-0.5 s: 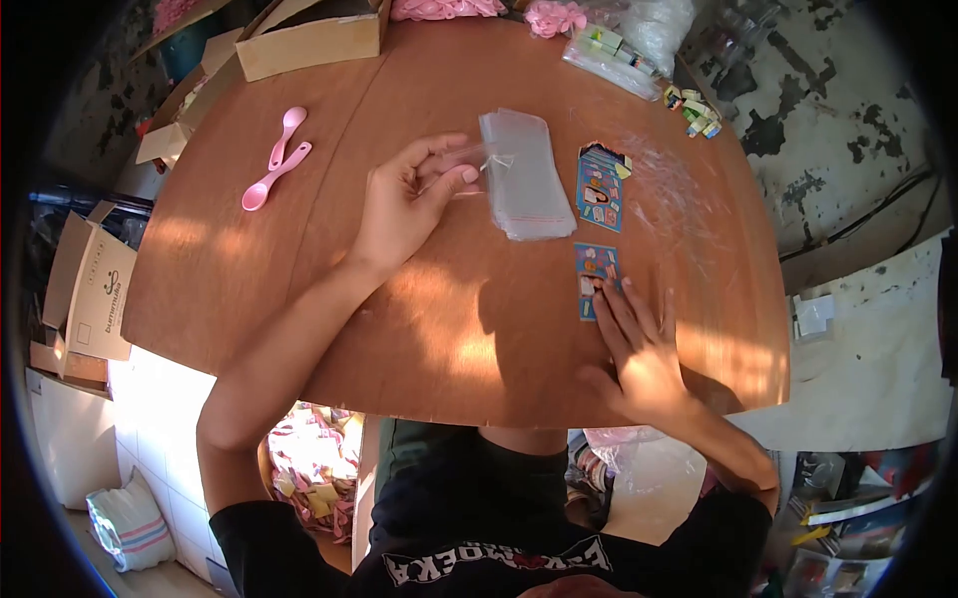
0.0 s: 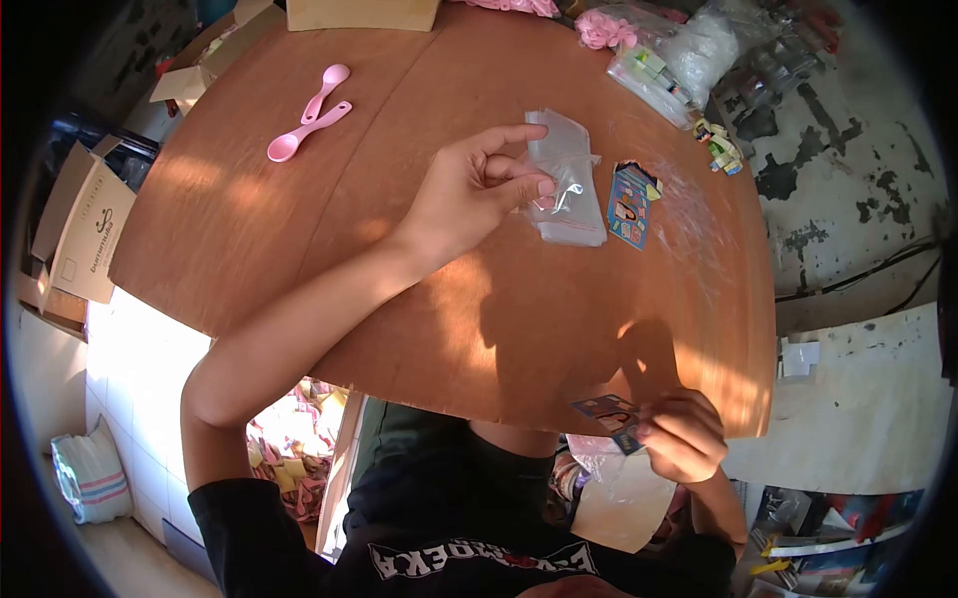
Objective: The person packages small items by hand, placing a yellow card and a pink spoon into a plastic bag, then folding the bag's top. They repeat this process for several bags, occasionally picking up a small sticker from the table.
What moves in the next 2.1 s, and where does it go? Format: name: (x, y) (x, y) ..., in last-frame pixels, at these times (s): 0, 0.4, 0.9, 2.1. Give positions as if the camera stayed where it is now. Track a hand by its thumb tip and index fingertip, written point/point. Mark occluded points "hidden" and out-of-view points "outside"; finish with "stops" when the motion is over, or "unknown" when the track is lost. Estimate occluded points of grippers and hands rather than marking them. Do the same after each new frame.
blue printed card with yellow back: (617, 420) (650, 174) (604, 252) (565, 257)
small clear plastic bag: (551, 194) (550, 198) (564, 202) (537, 220)
left hand: (544, 186)/(538, 135) (553, 207)/(552, 151) (556, 213)/(555, 154) (539, 165)/(543, 173)
right hand: (638, 434)/(642, 427) (698, 171)/(696, 156) (624, 232)/(614, 218) (581, 237)/(573, 233)

